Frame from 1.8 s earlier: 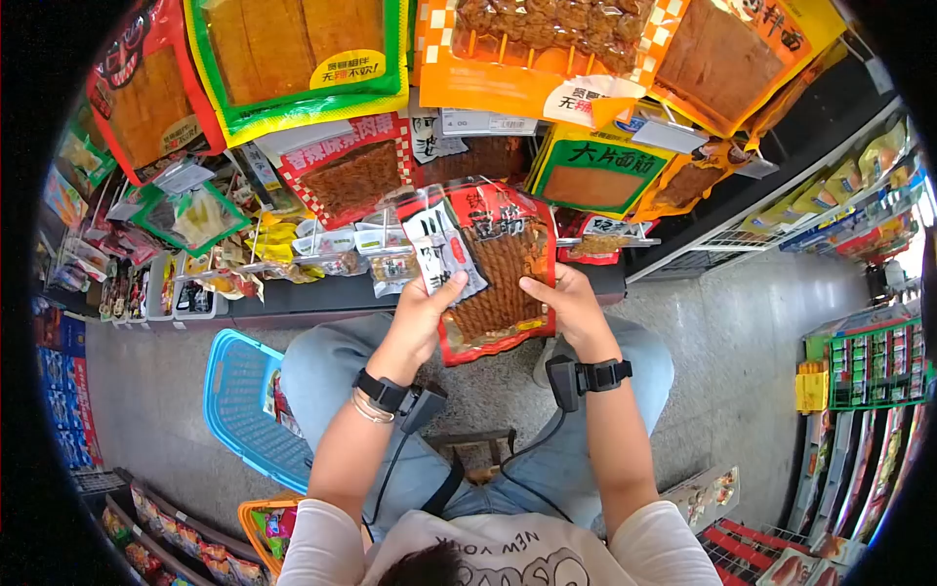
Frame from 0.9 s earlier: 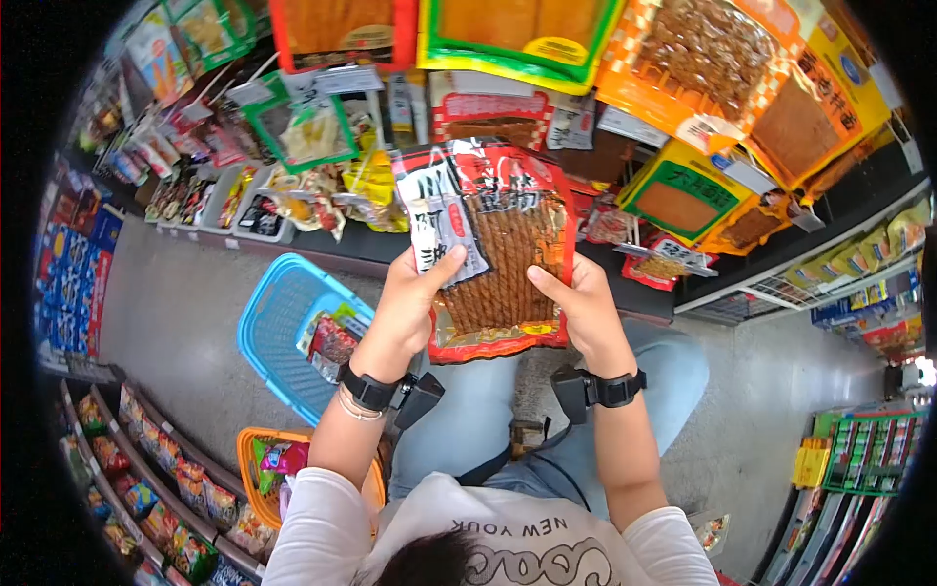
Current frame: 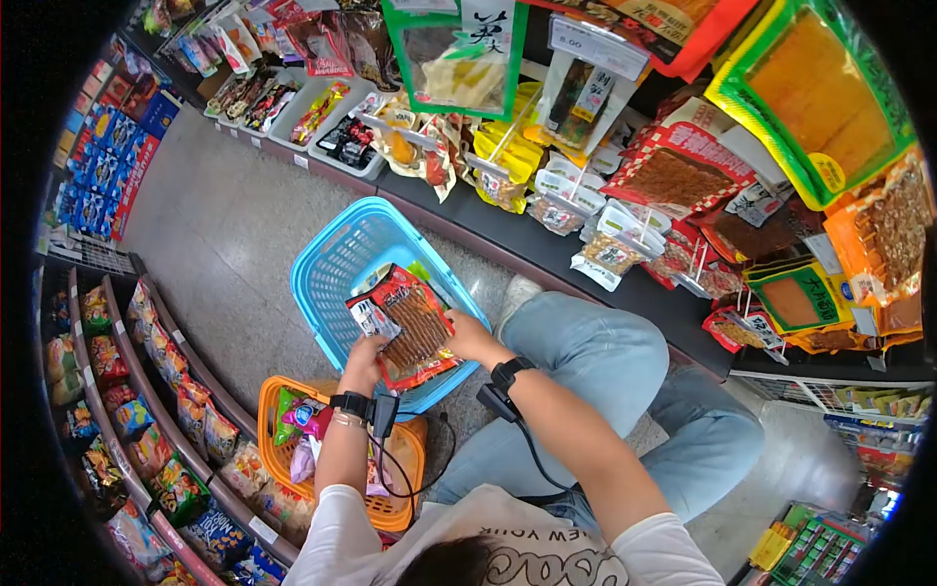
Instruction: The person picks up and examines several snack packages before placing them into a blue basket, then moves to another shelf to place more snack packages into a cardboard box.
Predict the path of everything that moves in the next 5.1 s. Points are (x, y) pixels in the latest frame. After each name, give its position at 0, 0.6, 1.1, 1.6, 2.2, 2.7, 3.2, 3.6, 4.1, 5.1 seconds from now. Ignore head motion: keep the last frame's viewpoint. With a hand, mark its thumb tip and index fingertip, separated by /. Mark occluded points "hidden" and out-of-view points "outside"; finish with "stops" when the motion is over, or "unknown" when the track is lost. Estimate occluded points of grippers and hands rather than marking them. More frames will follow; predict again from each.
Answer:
red packet of spicy sticks: (406, 325) (412, 308) (425, 310) stops
yellow-green gluten sheet packet: (799, 299) (799, 299) (799, 299) (799, 299) (799, 299) (804, 295) (808, 334) (769, 349) (743, 337) (758, 311)
left hand: (386, 335)/(386, 326) (401, 322)/(402, 312) (421, 272)/(422, 264) (716, 316)/(716, 299) (791, 301)/(783, 271) (788, 292)/(784, 280) (801, 316)/(799, 314) (752, 323)/(751, 325) (732, 347)/(730, 328) (749, 331)/(745, 322)
right hand: (446, 339)/(444, 318) (447, 315)/(447, 309) (470, 291)/(470, 281) (738, 344)/(727, 337) (818, 347)/(816, 338) (815, 337)/(813, 333) (821, 371)/(816, 367) (783, 381)/(779, 369) (745, 374)/(742, 353) (763, 370)/(757, 342)

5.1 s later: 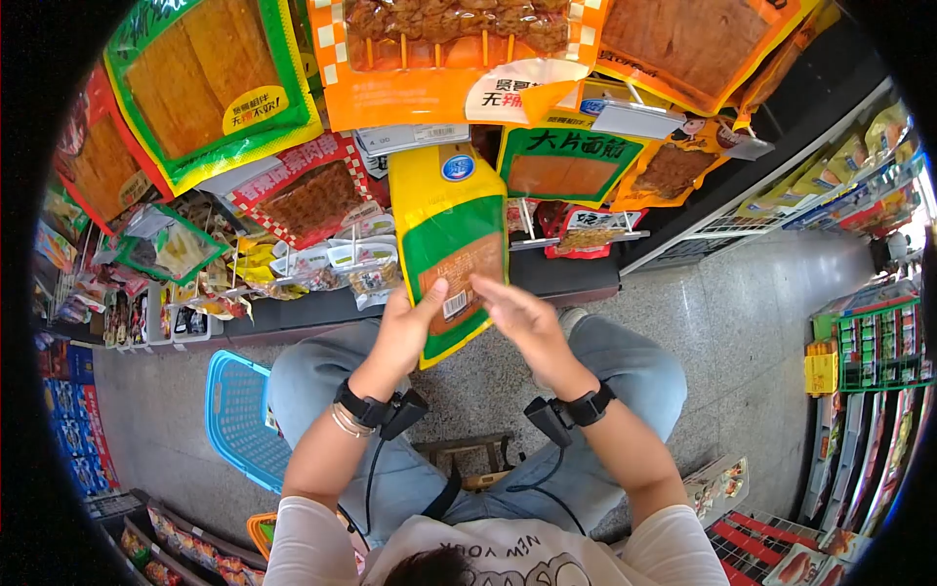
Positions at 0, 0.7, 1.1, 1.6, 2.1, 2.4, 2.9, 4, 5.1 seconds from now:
yellow-green gluten sheet packet: (451, 249) (461, 278) (318, 380) (253, 438) (281, 439) (277, 438) (290, 424) stops
yellow-green gluten sheet packet: (571, 151) (571, 151) (571, 151) (571, 151) (571, 151) (571, 151) (571, 151) (571, 151) (580, 197)
left hand: (446, 282)/(455, 269) (423, 314)/(436, 300) (281, 438)/(285, 413) (239, 463)/(242, 454) (281, 458)/(274, 452) (286, 452)/(281, 448) (261, 447)/(262, 443) (496, 235)/(492, 219) (517, 207)/(516, 225)
right hand: (498, 309)/(483, 279) (508, 308)/(500, 291) (379, 433)/(371, 395) (287, 427)/(283, 415) (306, 435)/(307, 423) (292, 435)/(295, 420) (268, 438)/(268, 426) (617, 229)/(612, 212) (633, 229)/(630, 223)

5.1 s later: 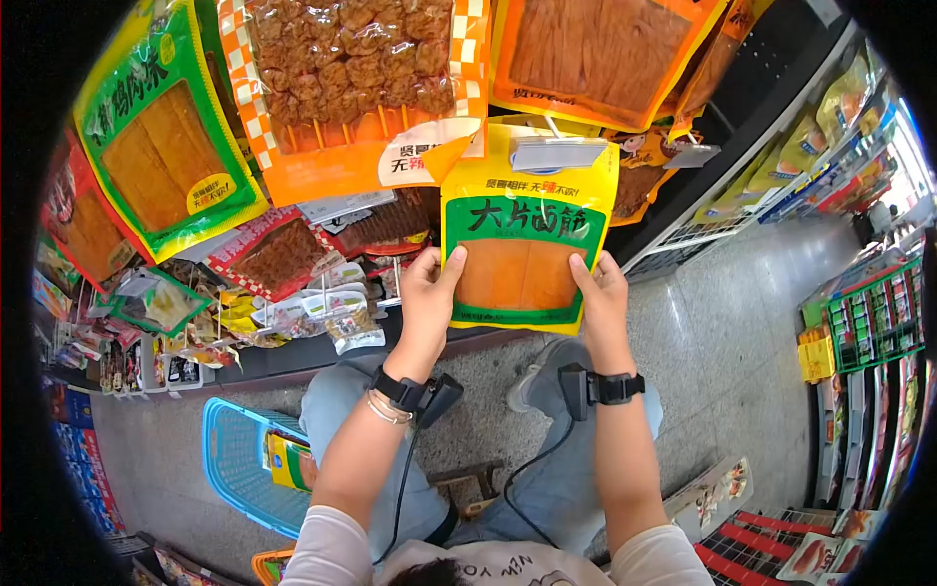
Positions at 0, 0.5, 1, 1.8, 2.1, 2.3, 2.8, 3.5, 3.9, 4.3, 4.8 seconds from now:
yellow-green gluten sheet packet: (524, 231) (490, 306) (447, 313) (448, 313) (452, 311) (474, 288) (432, 322) (434, 309) stops
left hand: (459, 251)/(461, 267) (457, 334)/(457, 321) (418, 345)/(418, 327) (417, 335)/(415, 318) (415, 330)/(400, 303) (426, 341)/(390, 297) (466, 410)/(422, 311) (419, 334)/(424, 320) (422, 340)/(422, 323) stops
right hand: (574, 258)/(573, 252) (520, 337)/(522, 315) (478, 342)/(476, 322) (483, 347)/(476, 321) (475, 350)/(470, 319) (485, 333)/(485, 308) (444, 393)/(434, 346) (485, 327)/(488, 300) (477, 340)/(477, 322) stops

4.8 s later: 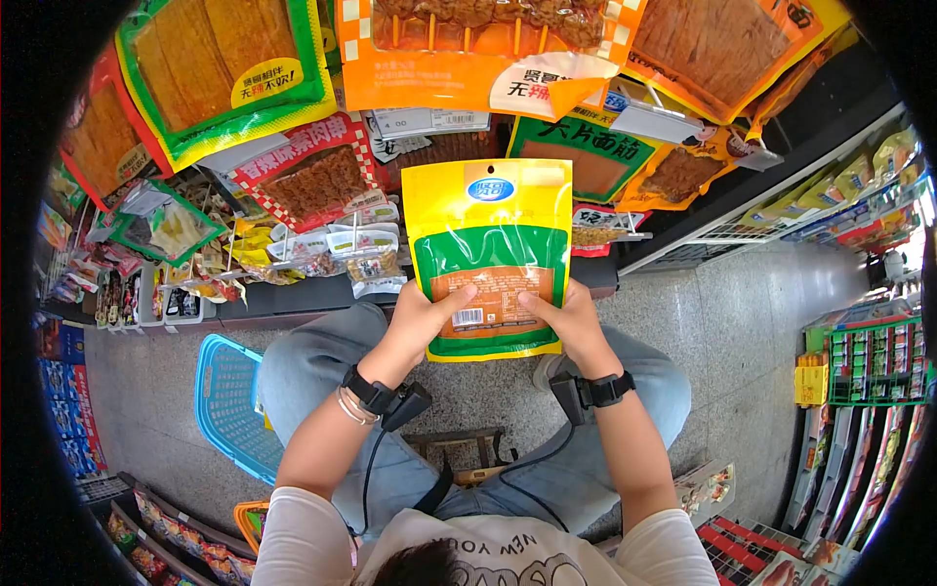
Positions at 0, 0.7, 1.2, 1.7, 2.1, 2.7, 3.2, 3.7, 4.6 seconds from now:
yellow-green gluten sheet packet: (489, 259) (485, 259) (342, 375) (212, 421) (240, 430) (269, 420) (258, 421) stops
left hand: (474, 290)/(472, 274) (473, 296)/(469, 273) (352, 426)/(344, 386) (229, 442)/(224, 433) (256, 451)/(256, 449) (300, 445)/(300, 440) (267, 437)/(276, 434) (260, 388)/(268, 377) (129, 203)/(118, 159)
right hand: (522, 299)/(525, 280) (519, 295)/(523, 275) (451, 391)/(441, 362) (254, 416)/(250, 403) (277, 429)/(273, 411) (277, 435)/(276, 419) (278, 432)/(280, 421) (279, 392)/(277, 384) (274, 190)/(303, 80)

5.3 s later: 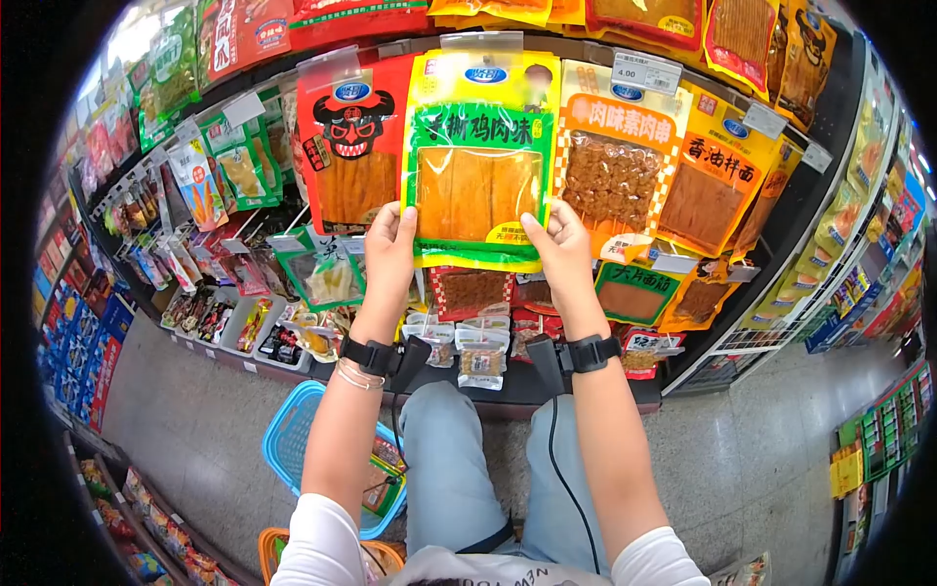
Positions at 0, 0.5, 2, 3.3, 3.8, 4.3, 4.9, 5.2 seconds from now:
yellow-green shredded chicken flavor packet: (479, 161) (503, 287) (522, 357) (542, 367) (542, 366) (480, 378) (307, 444) (317, 468)
left hand: (412, 209)/(419, 208) (463, 345)/(462, 321) (544, 399)/(540, 379) (540, 395)/(537, 384) (540, 393)/(537, 382) (472, 420)/(468, 398) (345, 459)/(346, 450) (324, 481)/(327, 475)
right hand: (523, 219)/(528, 201) (524, 338)/(536, 303) (546, 406)/(537, 394) (563, 394)/(563, 383) (564, 393)/(563, 382) (521, 431)/(514, 418) (355, 483)/(339, 463) (351, 473)/(348, 448)

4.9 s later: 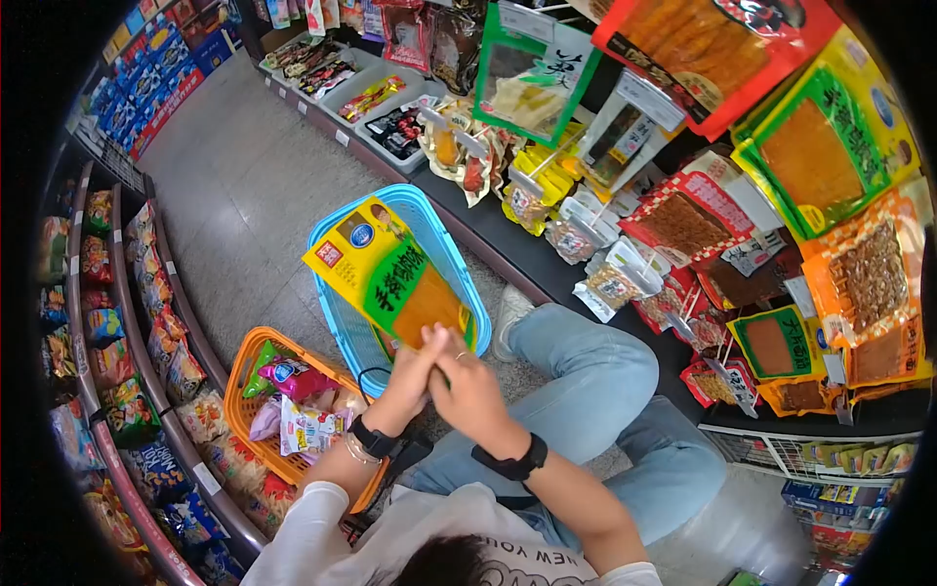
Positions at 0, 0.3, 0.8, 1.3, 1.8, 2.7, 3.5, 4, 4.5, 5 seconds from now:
yellow-green shredded chicken flavor packet: (392, 281) (375, 305) (406, 303) (406, 305) (399, 294) (399, 294) (399, 294) (399, 294) (399, 294) hidden
orange checkered skewer snack packet: (867, 275) (867, 275) (867, 275) (867, 275) (867, 275) (885, 268) (875, 324) (740, 376) (712, 381) (701, 378)
left hand: (442, 334)/(440, 313) (377, 327)/(383, 317) (393, 327)/(394, 320) (400, 341)/(398, 340) (468, 278)/(470, 269) (849, 290)/(844, 247) (857, 350)/(853, 327) (724, 386)/(719, 377) (702, 378)/(695, 375) (690, 371)/(681, 373)
right hand: (435, 370)/(429, 333) (420, 336)/(433, 302) (443, 321)/(443, 300) (429, 333)/(432, 317) (505, 303)/(498, 290) (866, 356)/(877, 352) (871, 405)/(875, 390) (744, 409)/(748, 390) (718, 404)/(718, 387) (709, 397)/(708, 382)

